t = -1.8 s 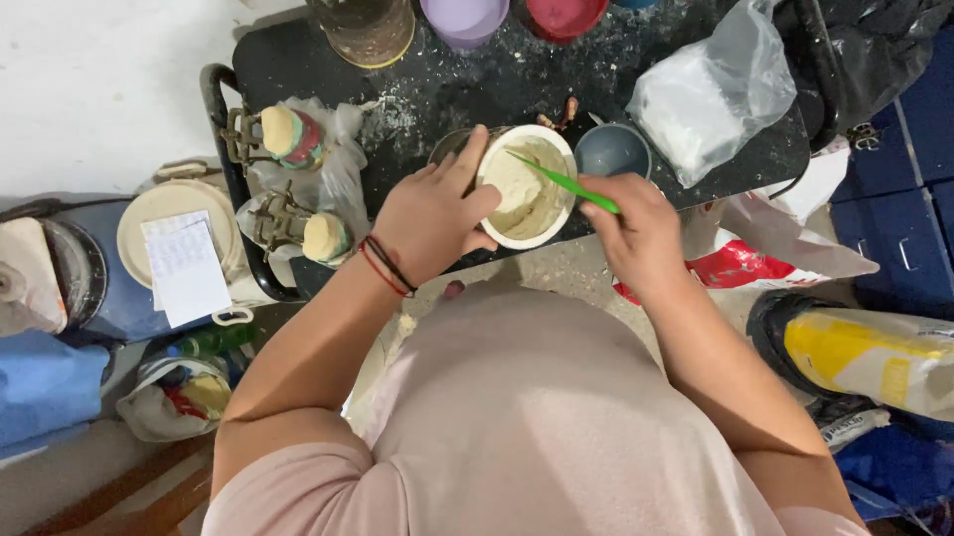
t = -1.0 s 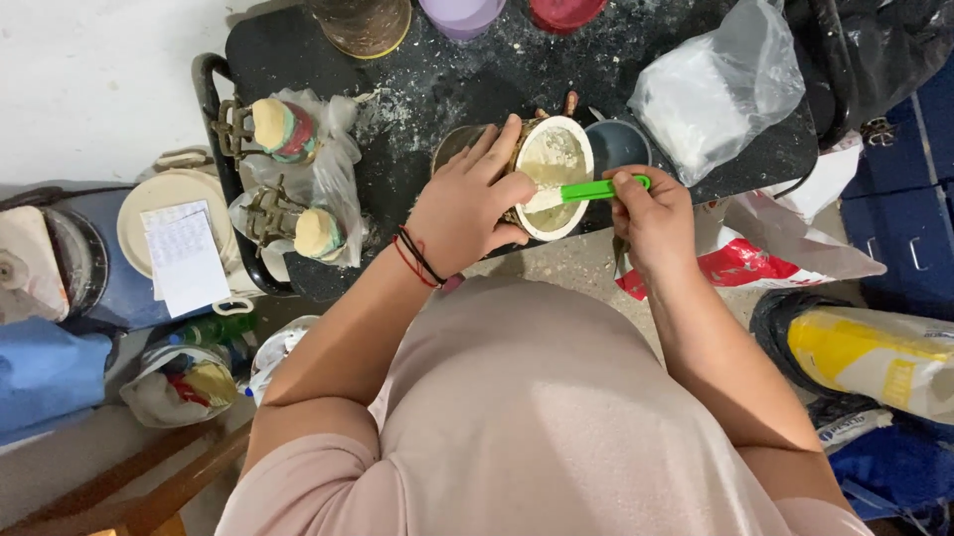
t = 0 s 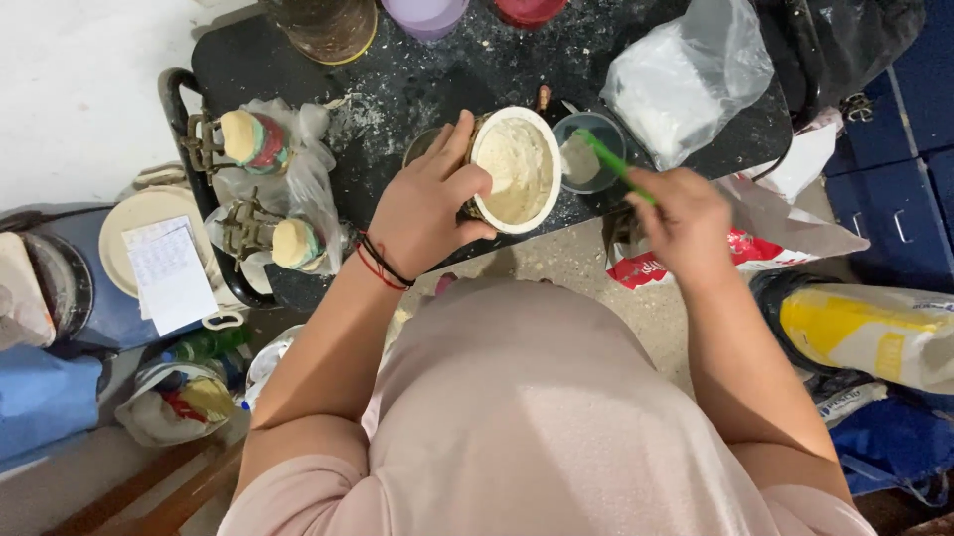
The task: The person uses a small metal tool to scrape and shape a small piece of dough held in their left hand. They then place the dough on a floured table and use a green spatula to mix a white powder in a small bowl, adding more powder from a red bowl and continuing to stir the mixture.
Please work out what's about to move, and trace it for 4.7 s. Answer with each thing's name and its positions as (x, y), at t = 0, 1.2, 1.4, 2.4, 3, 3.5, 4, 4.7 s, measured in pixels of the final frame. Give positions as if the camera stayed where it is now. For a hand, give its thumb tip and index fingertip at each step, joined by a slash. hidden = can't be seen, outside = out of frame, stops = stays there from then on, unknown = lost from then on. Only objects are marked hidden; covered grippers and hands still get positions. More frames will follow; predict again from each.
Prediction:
tall brown powder canister with white rim: (499, 167) (512, 178) (508, 167) (496, 165) (342, 127) (161, 56) (195, 64) (103, 104)
green spatula: (614, 164) (576, 188) (626, 162) (619, 170) stops
left hand: (495, 230)/(480, 193) (515, 241)/(511, 200) (505, 232)/(495, 191) (493, 228)/(480, 191) (397, 198)/(354, 175) (154, 24)/(104, 15) (215, 56)/(153, 21) (249, 491)/(251, 505)
right hand: (630, 193)/(625, 176) (616, 170)/(603, 168) (679, 152)/(664, 150) (644, 169)/(639, 162) (647, 150)/(633, 156) (637, 174)/(643, 184) (584, 230)/(590, 226) (362, 359)/(324, 330)

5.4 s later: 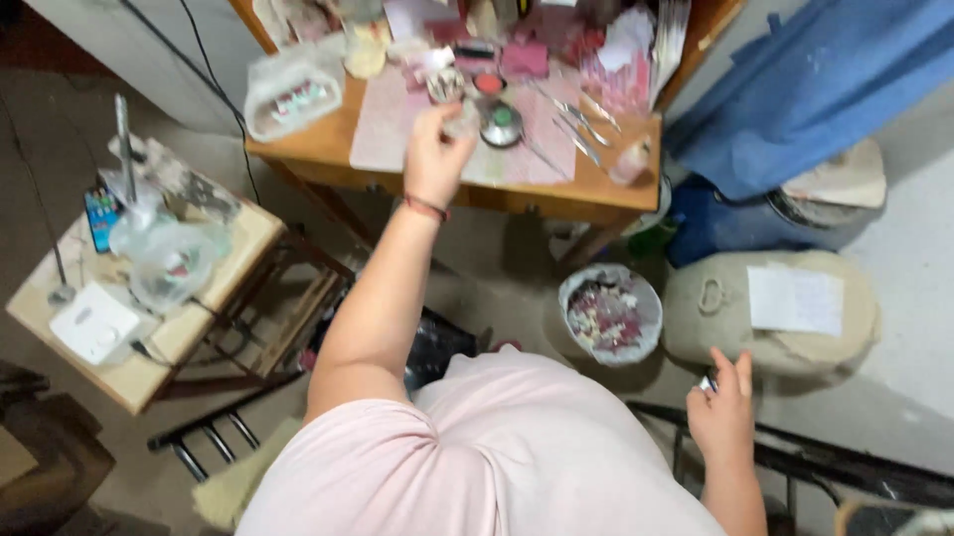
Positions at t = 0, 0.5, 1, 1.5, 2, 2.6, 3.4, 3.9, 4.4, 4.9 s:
small translucent pink bottle: hidden hidden outside (814, 354) outside outside outside outside outside outside
right hand: (701, 390)/(713, 351) (680, 315)/(697, 294) (732, 336)/(740, 316) (775, 413)/(794, 400) outside outside outside outside outside outside

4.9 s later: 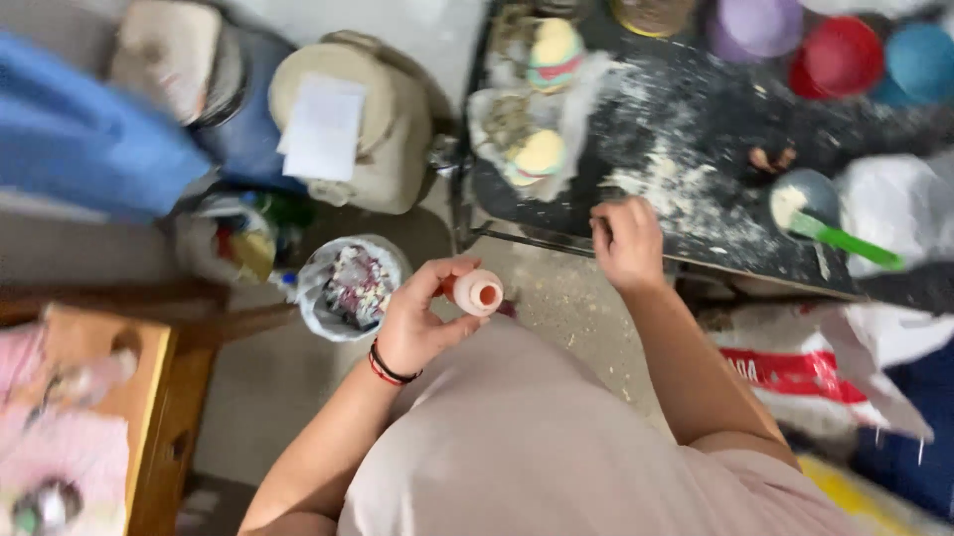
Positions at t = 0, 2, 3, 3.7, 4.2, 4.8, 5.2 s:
small gray-blue mixing bowl: (805, 204) (805, 204) (763, 216) (745, 228) stops
red bowl: (838, 58) (838, 58) (838, 58) (849, 67) (902, 170) (877, 250) (869, 247)
small translucent pink bottle: (474, 290) (46, 435) hidden hidden hidden hidden hidden
left hand: (484, 317)/(465, 269) (81, 401)/(63, 408) (730, 214)/(734, 182) (687, 231)/(691, 193) (686, 244)/(694, 205) (702, 266)/(711, 228) (693, 270)/(701, 232)
right hand: (593, 220)/(591, 214) (586, 311)/(592, 290) (783, 241)/(769, 237) (798, 114)/(819, 113) (836, 223)/(865, 229) (813, 296)/(845, 300) (809, 295)/(841, 299)

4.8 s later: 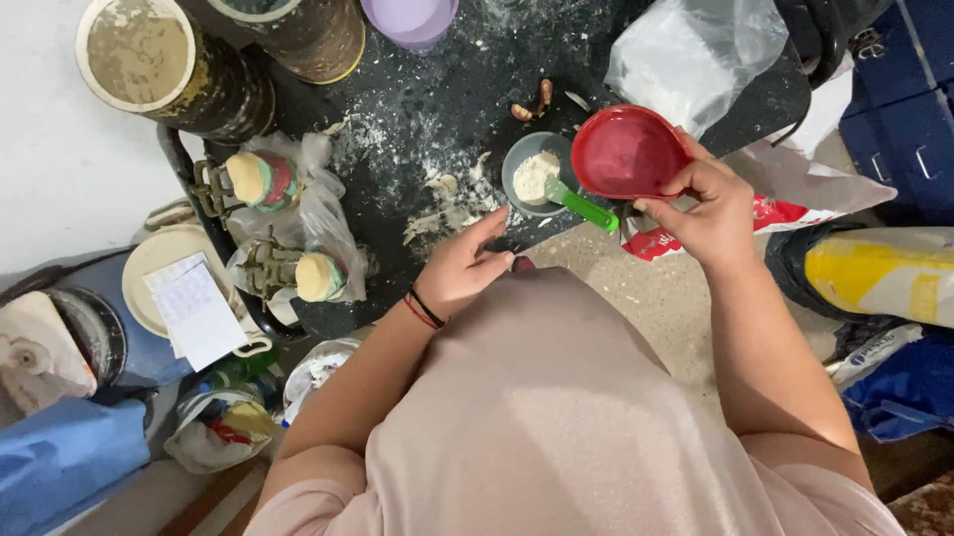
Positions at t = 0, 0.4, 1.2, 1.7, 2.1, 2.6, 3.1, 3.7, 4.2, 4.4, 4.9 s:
green spatula: (580, 205) (580, 205) (580, 205) (580, 205) (580, 205) (580, 205) (580, 205) (574, 185) (576, 170) (563, 184) (578, 156)
red bowl: (629, 153) (620, 155) (611, 155) (616, 154) (606, 103) outside outside stops
left hand: (511, 256)/(504, 204) (509, 261)/(501, 212) (498, 265)/(492, 221) (498, 262)/(494, 218) (496, 259)/(490, 216) (453, 276)/(446, 240) (475, 253)/(469, 217) (549, 221)/(520, 134) (547, 212)/(518, 134) stops
right hand: (634, 201)/(664, 187) (633, 200)/(661, 187) (634, 196)/(663, 185) (636, 194)/(665, 185) (632, 154)/(659, 145) (524, 26)/(541, 22) (593, 108)/(581, 68) (565, 191)/(558, 177) (559, 179)/(556, 167) (544, 193)/(539, 181) (557, 163)/(549, 157)

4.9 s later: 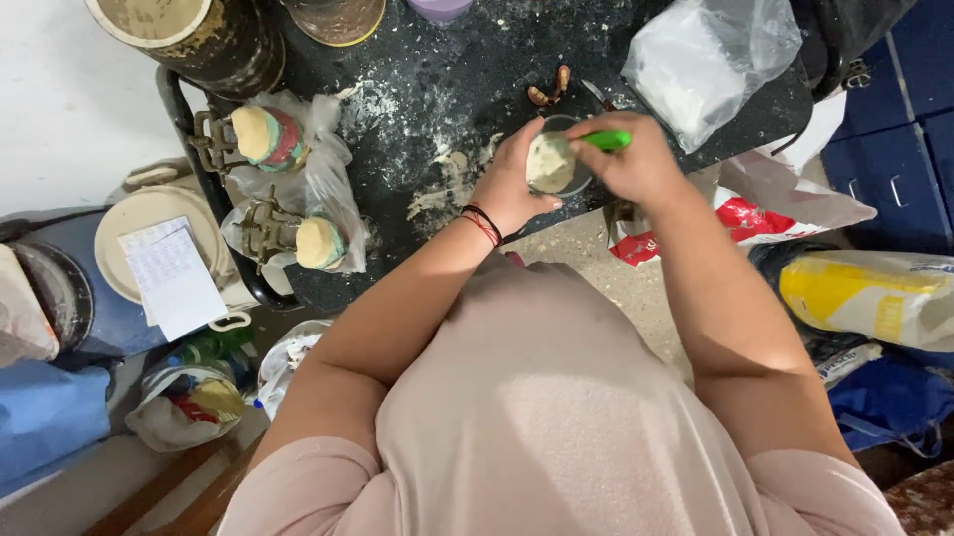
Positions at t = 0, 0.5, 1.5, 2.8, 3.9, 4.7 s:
green spatula: (598, 141) (600, 157) (585, 196) stops
red bowl: outside outside outside (674, 111) (635, 146) (637, 144)
left hand: (559, 197)/(539, 119) (558, 197)/(538, 121) (543, 215)/(527, 125) (521, 257)/(508, 189) (521, 263)/(514, 206) (524, 260)/(518, 208)
right hand: (577, 146)/(569, 140) (580, 165)/(574, 155) (630, 48)/(602, 21) (662, 171)/(693, 161) (635, 190)/(662, 181) (638, 189)/(665, 183)

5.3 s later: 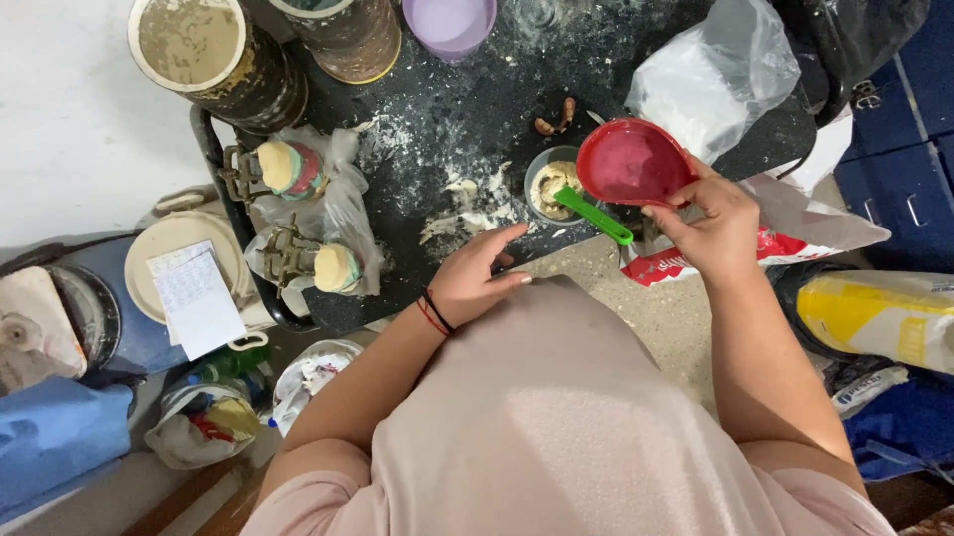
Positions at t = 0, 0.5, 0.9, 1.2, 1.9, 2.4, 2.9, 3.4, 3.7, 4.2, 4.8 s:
green spatula: (592, 213) (592, 213) (592, 213) (592, 213) (592, 213) (592, 213) (589, 214) (602, 213) (591, 165) (600, 166) (608, 201)
red bowl: (635, 164) (635, 165) (635, 166) (637, 165) (570, 27) outside (537, 27) stops
left hand: (528, 274)/(523, 224) (529, 274)/(522, 225) (529, 274)/(523, 225) (529, 275)/(524, 224) (511, 277)/(498, 228) (481, 282)/(470, 234) (562, 231)/(539, 141) (567, 223)/(545, 140) stops
right hand: (642, 206)/(668, 199) (644, 206)/(669, 199) (646, 207)/(671, 200) (645, 205)/(670, 199) (573, 77)/(597, 71) (542, 53)/(555, 30) (589, 231)/(581, 197) (588, 219)/(577, 205) (578, 171)/(560, 164) (583, 171)/(577, 162) (592, 204)/(576, 192)

